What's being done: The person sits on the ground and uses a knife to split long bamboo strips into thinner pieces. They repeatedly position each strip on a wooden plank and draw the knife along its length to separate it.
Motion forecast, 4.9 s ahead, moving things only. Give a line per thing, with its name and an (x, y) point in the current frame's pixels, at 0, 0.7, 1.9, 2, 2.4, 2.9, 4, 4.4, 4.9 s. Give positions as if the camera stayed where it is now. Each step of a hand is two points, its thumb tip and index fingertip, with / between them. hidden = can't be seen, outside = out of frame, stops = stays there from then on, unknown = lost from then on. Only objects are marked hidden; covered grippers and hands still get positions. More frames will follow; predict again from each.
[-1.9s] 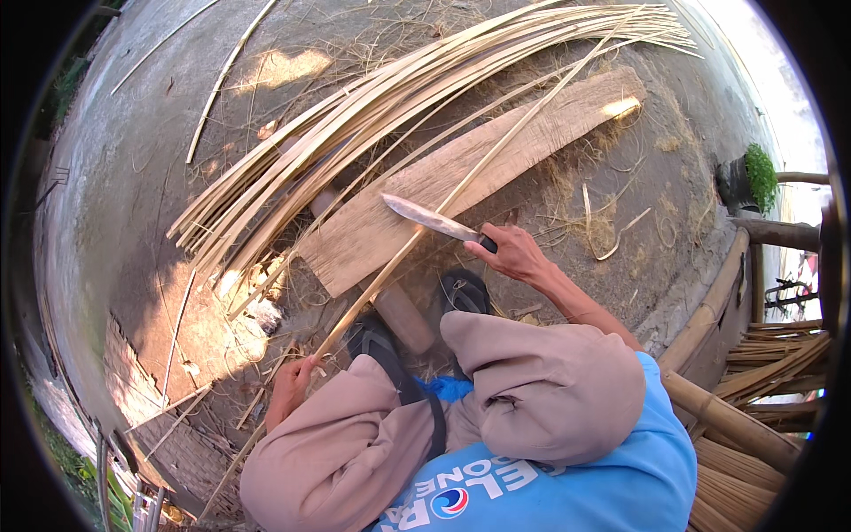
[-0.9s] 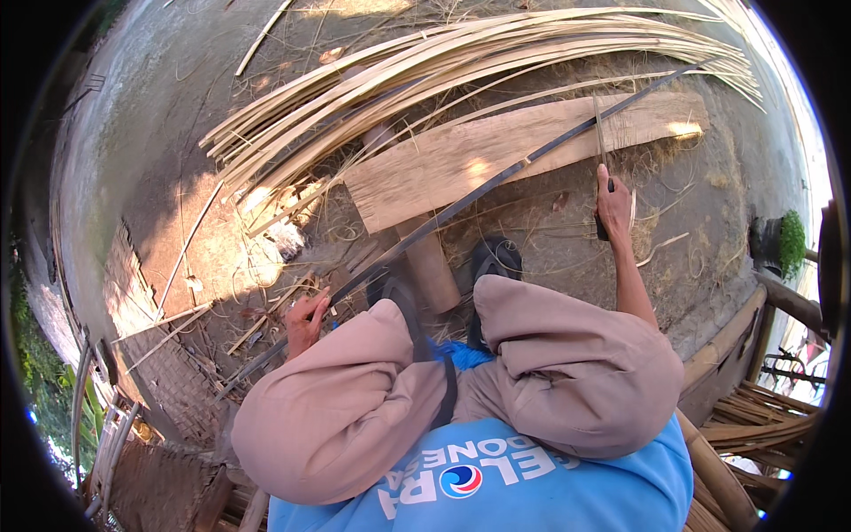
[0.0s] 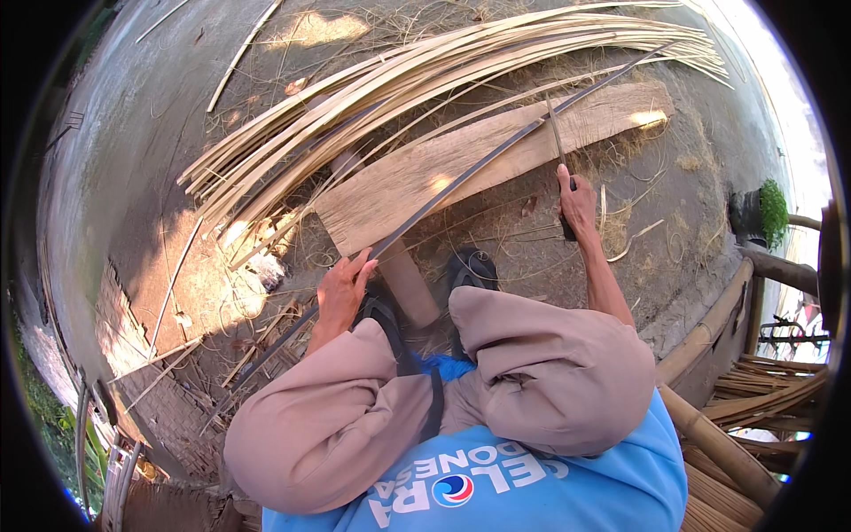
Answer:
knife with black handle: (561, 160) (543, 152) (454, 190) (437, 204) (592, 137) (506, 176) (552, 137) (413, 266) (532, 165)
long bamboo strip with dark skin: (415, 218) (385, 224) (405, 212) (404, 213) (402, 219) (389, 224) (406, 226) (411, 226) (400, 230)
left hand: (374, 265)/(370, 250) (288, 344)/(275, 319) (313, 294)/(310, 310) (312, 293)/(307, 312) (284, 310)/(274, 334) (330, 281)/(316, 295) (331, 294)/(321, 290) (360, 271)/(347, 297) (300, 313)/(289, 337)
right hand: (546, 177)/(553, 201) (547, 165)/(558, 189) (467, 218)/(482, 228) (460, 226)/(477, 234) (581, 145)/(583, 174) (502, 210)/(517, 224) (554, 160)/(567, 180) (454, 264)/(471, 260) (524, 203)/(538, 218)

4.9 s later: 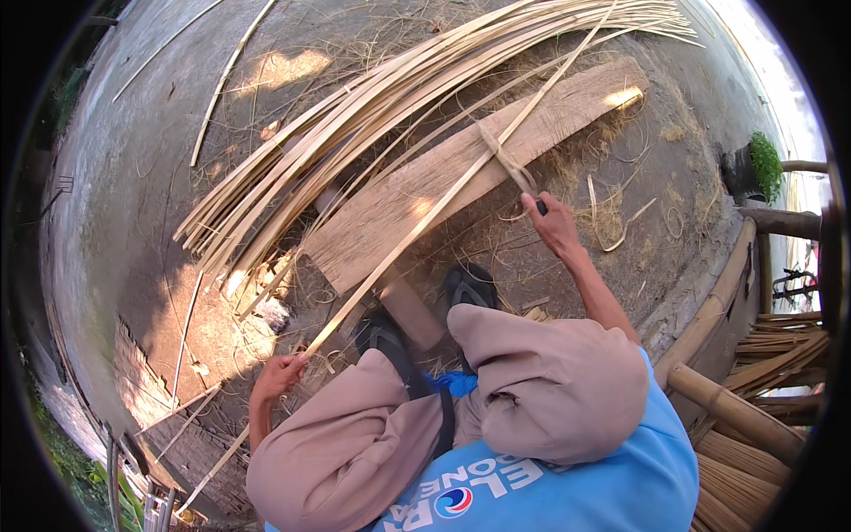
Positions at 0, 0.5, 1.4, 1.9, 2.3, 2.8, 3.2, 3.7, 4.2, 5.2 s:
knife with black handle: (513, 170) (550, 136) (514, 166) (448, 219) (468, 194) (619, 141) (455, 208) (531, 135) (520, 163) (501, 166)
long bamboo strip with dark skin: (394, 255) (384, 257) (394, 250) (383, 253) (379, 250) (373, 256) (382, 262) (376, 273) (387, 263) (374, 287)
left hand: (309, 350)/(302, 373) (275, 364)/(271, 385) (335, 314)/(327, 325) (290, 360)/(289, 370) (279, 370)/(276, 387) (261, 381)/(259, 395) (315, 341)/(311, 350) (273, 401)/(273, 408) (355, 294)/(356, 314) (284, 386)/(285, 401)
right hand: (511, 210)/(528, 221) (546, 155)/(559, 173) (506, 202)/(522, 218) (489, 223)/(511, 224) (509, 192)/(532, 201) (599, 148)/(596, 174) (480, 227)/(502, 232) (537, 162)/(555, 182) (521, 170)/(520, 202) (512, 200)/(532, 215)

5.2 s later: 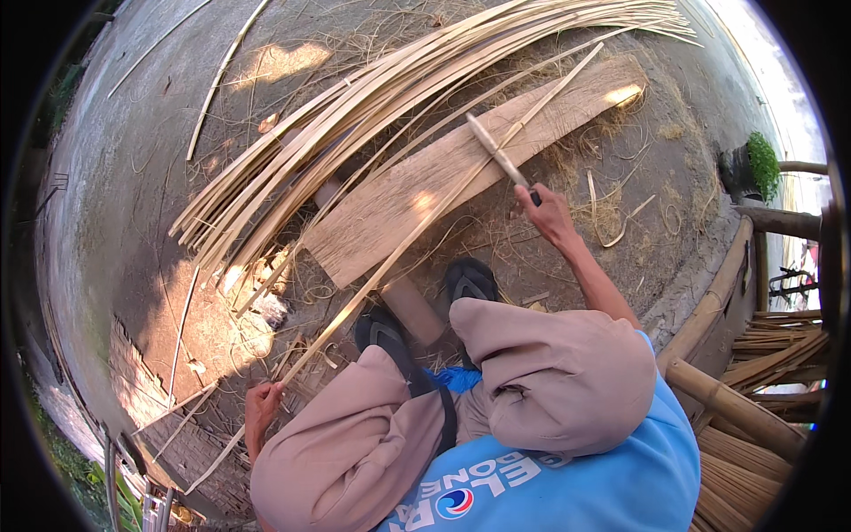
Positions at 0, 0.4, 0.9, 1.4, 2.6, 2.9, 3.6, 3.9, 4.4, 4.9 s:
knife with black handle: (504, 161) (530, 156) (530, 149) (519, 145) (539, 148) (480, 188) (554, 129) (568, 122) (572, 137) (409, 276)
long bamboo strip with dark skin: (374, 281) (382, 274) (369, 274) (353, 275) (376, 286) (374, 280) (369, 286) (376, 287) (360, 285) (376, 281)
left hand: (282, 382)/(283, 397) (341, 307)/(344, 323) (333, 306)/(321, 331) (287, 338)/(276, 361) (337, 335)/(331, 349) (324, 346)/(319, 361) (298, 381)/(296, 395) (299, 382)/(297, 396) (299, 373)/(298, 385) (371, 292)/(359, 310)
right hand: (515, 195)/(535, 210) (522, 169)/(530, 198) (530, 176)/(546, 199) (526, 175)/(545, 194) (544, 177)/(564, 196) (504, 207)/(526, 212) (547, 157)/(562, 178) (563, 147)/(578, 171) (565, 140)/(567, 171) (451, 271)/(476, 266)

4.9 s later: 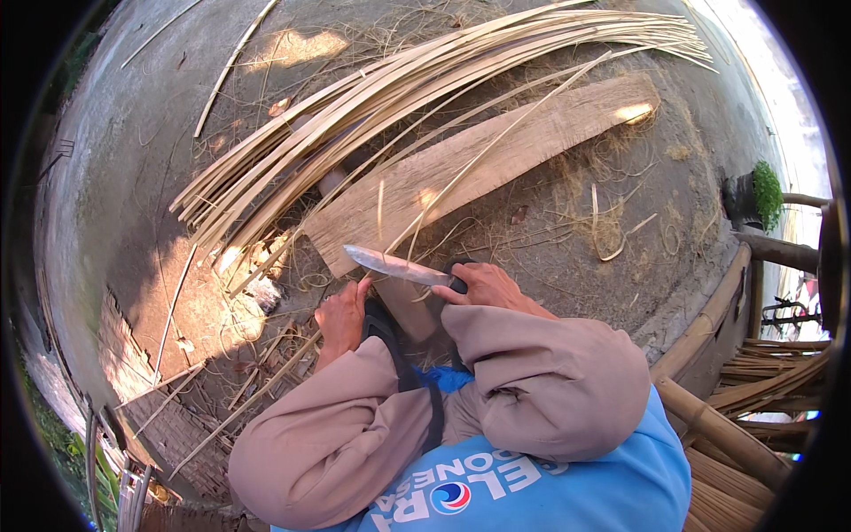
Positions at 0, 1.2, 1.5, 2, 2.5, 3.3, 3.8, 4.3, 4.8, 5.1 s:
knife with black handle: (408, 270) (579, 160) (530, 162) (534, 160) (524, 170) (464, 222) (579, 152) (627, 144) (416, 265) (447, 230)
left hand: (368, 283)/(354, 300) (362, 285)/(356, 288) (366, 288)/(359, 290) (351, 282)/(348, 289) (372, 280)/(358, 273) (338, 297)/(339, 284) (286, 326)/(287, 316) (287, 347)/(286, 348) (366, 284)/(352, 296) (349, 295)/(336, 306)
right hand: (451, 270)/(476, 267) (571, 176)/(563, 194) (531, 193)/(541, 197) (534, 192)/(542, 196) (528, 183)/(533, 204) (497, 237)/(508, 242) (577, 166)/(576, 187) (622, 140)/(620, 169) (456, 265)/(476, 267) (487, 233)/(504, 243)

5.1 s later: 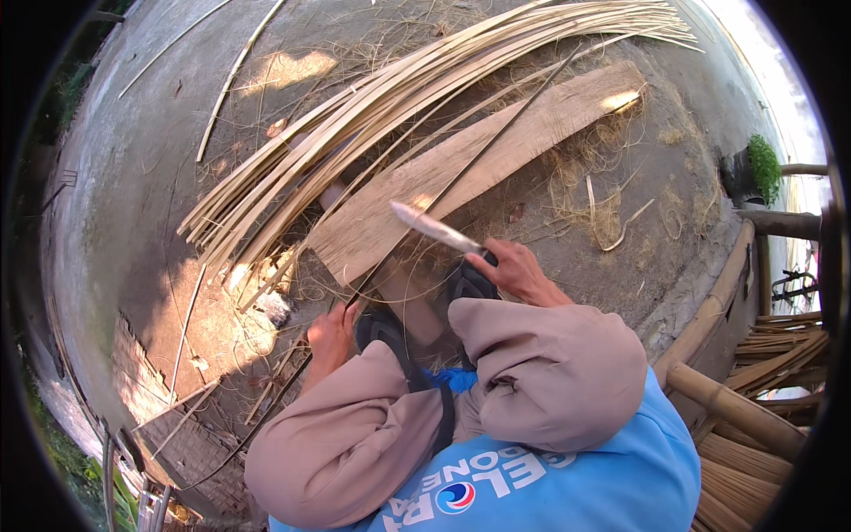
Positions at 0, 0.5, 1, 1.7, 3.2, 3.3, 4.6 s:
knife with black handle: (445, 234) (526, 162) (511, 185) (520, 147) (467, 209) (490, 194) (568, 192)
long bamboo strip with dark skin: (368, 279) (361, 291) (351, 323) (350, 328) (345, 305) (345, 305) (253, 324)
left hand: (356, 305)/(344, 317) (317, 366)/(309, 369) (300, 373)/(294, 370) (353, 325)/(353, 342) (367, 290)/(362, 280) (368, 290)/(362, 279) (372, 257)/(347, 271)
right hand: (484, 234)/(502, 243) (527, 186)/(543, 203) (519, 200)/(532, 222) (535, 169)/(549, 188) (495, 228)/(511, 230) (503, 220)/(519, 224) (485, 177)/(501, 190)

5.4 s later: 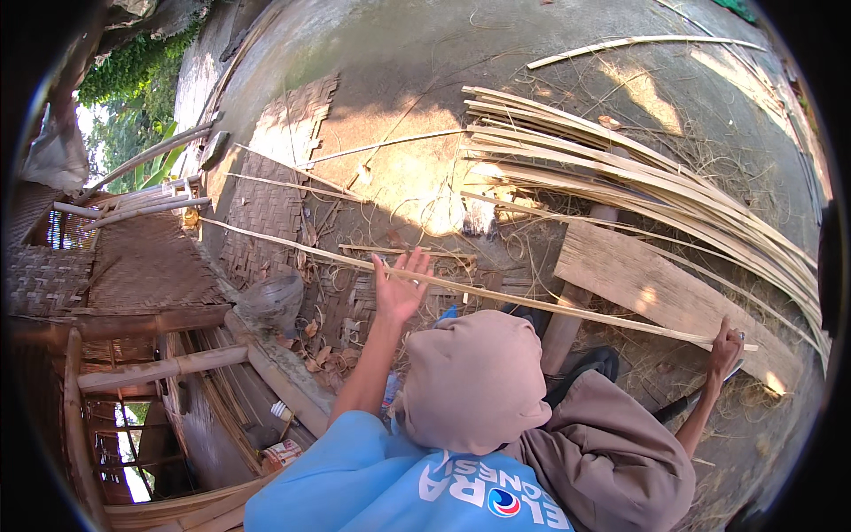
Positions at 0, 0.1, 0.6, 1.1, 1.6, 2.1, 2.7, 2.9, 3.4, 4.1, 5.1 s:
knife with black handle: (697, 396) (697, 396) (697, 396) (697, 396) (697, 396) (697, 396) (697, 396) (701, 399) (696, 391) (697, 421) (704, 343)
long bamboo strip with dark skin: (445, 283) (447, 256) (443, 198) (434, 204) (385, 204) (362, 186) (419, 172) stops
long pale bamboo strip: hidden hidden hidden hidden hidden hidden hidden (702, 231) (707, 262) (718, 289) (689, 316)
left hand: (382, 256)/(408, 252) (375, 226)/(397, 212) (385, 160)/(415, 146) (437, 260)/(446, 266) (526, 278)/(541, 279) (373, 190)/(377, 190) (513, 213)/(512, 195) (551, 199)/(547, 193) (542, 188)/(542, 179) (577, 252)/(560, 256) (539, 282)/(512, 287)
right hand: (728, 314)/(722, 345) (735, 318)/(727, 347) (731, 325)/(724, 348) (619, 293)/(634, 306) (553, 298)/(563, 301) (591, 310)/(589, 311) (695, 355)/(705, 352) (691, 392)/(704, 405) (674, 396)/(686, 405) (694, 415)/(693, 417) (694, 351)/(679, 371)

